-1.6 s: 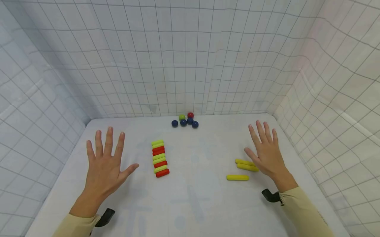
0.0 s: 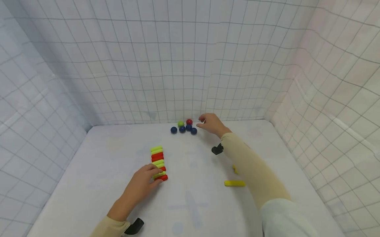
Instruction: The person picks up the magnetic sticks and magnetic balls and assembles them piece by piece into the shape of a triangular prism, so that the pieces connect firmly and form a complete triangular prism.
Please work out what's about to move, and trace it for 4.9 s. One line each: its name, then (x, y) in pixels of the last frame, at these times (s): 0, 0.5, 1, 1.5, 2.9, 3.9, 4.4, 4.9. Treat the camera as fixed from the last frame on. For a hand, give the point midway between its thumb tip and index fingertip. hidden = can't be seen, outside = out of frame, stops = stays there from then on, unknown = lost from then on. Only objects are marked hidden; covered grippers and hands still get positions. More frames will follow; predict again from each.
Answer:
blue magnetic ball: (194, 131) (194, 131) (195, 130) (196, 129) (197, 154) (200, 164) (195, 164) (196, 165)
short red magnetic stick: (163, 178) (163, 178) (164, 178) (164, 177) (163, 176) (163, 174) (165, 176) (174, 170)
left hand: (156, 178) (156, 179) (157, 180) (156, 180) (156, 178) (155, 177) (158, 179) (167, 173)
right hand: (191, 123) (186, 129) (187, 132) (188, 130) (191, 155) (193, 166) (189, 166) (189, 166)

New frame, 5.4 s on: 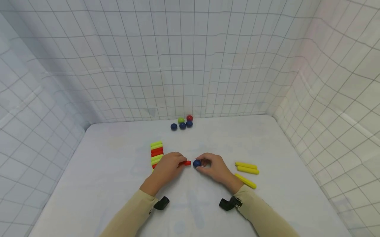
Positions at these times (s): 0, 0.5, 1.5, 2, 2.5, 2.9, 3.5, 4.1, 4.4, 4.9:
blue magnetic ball: (174, 127) (174, 127) (174, 127) (174, 127) (174, 127) (174, 127) (174, 127) (177, 127) (177, 132) (179, 142)
left hand: (179, 165) (182, 165) (178, 154) (163, 131) (164, 125) (166, 124) (168, 125) (170, 127) (170, 131) (172, 141)

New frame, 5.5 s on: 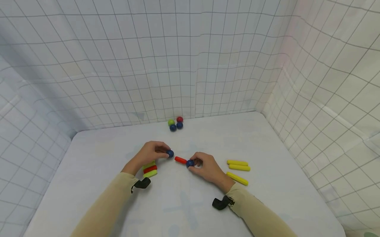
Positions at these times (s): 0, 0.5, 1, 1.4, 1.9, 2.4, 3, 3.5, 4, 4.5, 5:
short lime-green magnetic stick: (151, 173) (151, 173) (151, 173) (151, 173) (151, 173) (151, 173) (153, 175) (154, 178) (159, 175) (172, 168) (179, 166)
left hand: (164, 153) (165, 154) (166, 154) (166, 153) (153, 152) (142, 172) (145, 177) (147, 180) (152, 177) (165, 170) (173, 167)

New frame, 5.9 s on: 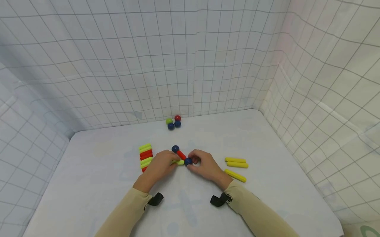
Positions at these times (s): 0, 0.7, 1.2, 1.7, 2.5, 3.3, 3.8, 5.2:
blue magnetic ball: (171, 126) (171, 126) (171, 126) (171, 126) (172, 127) (170, 128) (169, 132) (167, 160)
left hand: (173, 163) (174, 159) (165, 144) (162, 126) (166, 126) (164, 128) (163, 132) (161, 161)

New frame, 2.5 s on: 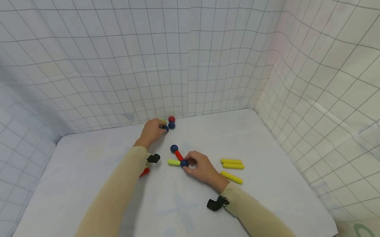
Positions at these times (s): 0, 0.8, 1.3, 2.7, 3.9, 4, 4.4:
blue magnetic ball: (166, 128) (164, 130) (163, 134) (161, 164) (164, 169) stops
left hand: (160, 128) (158, 130) (157, 134) (155, 165) (152, 167) (147, 164) (136, 169)

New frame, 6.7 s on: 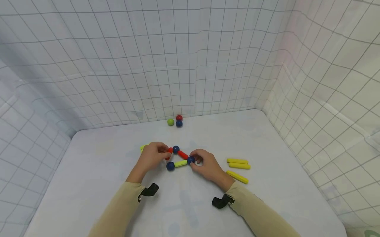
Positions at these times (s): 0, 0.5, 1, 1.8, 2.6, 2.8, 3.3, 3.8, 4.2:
short red magnetic stick: (169, 151) (172, 155) stops
left hand: (164, 152) (165, 153) (168, 156) (168, 155) (165, 151) (159, 145) (141, 142) (140, 145) (136, 144)

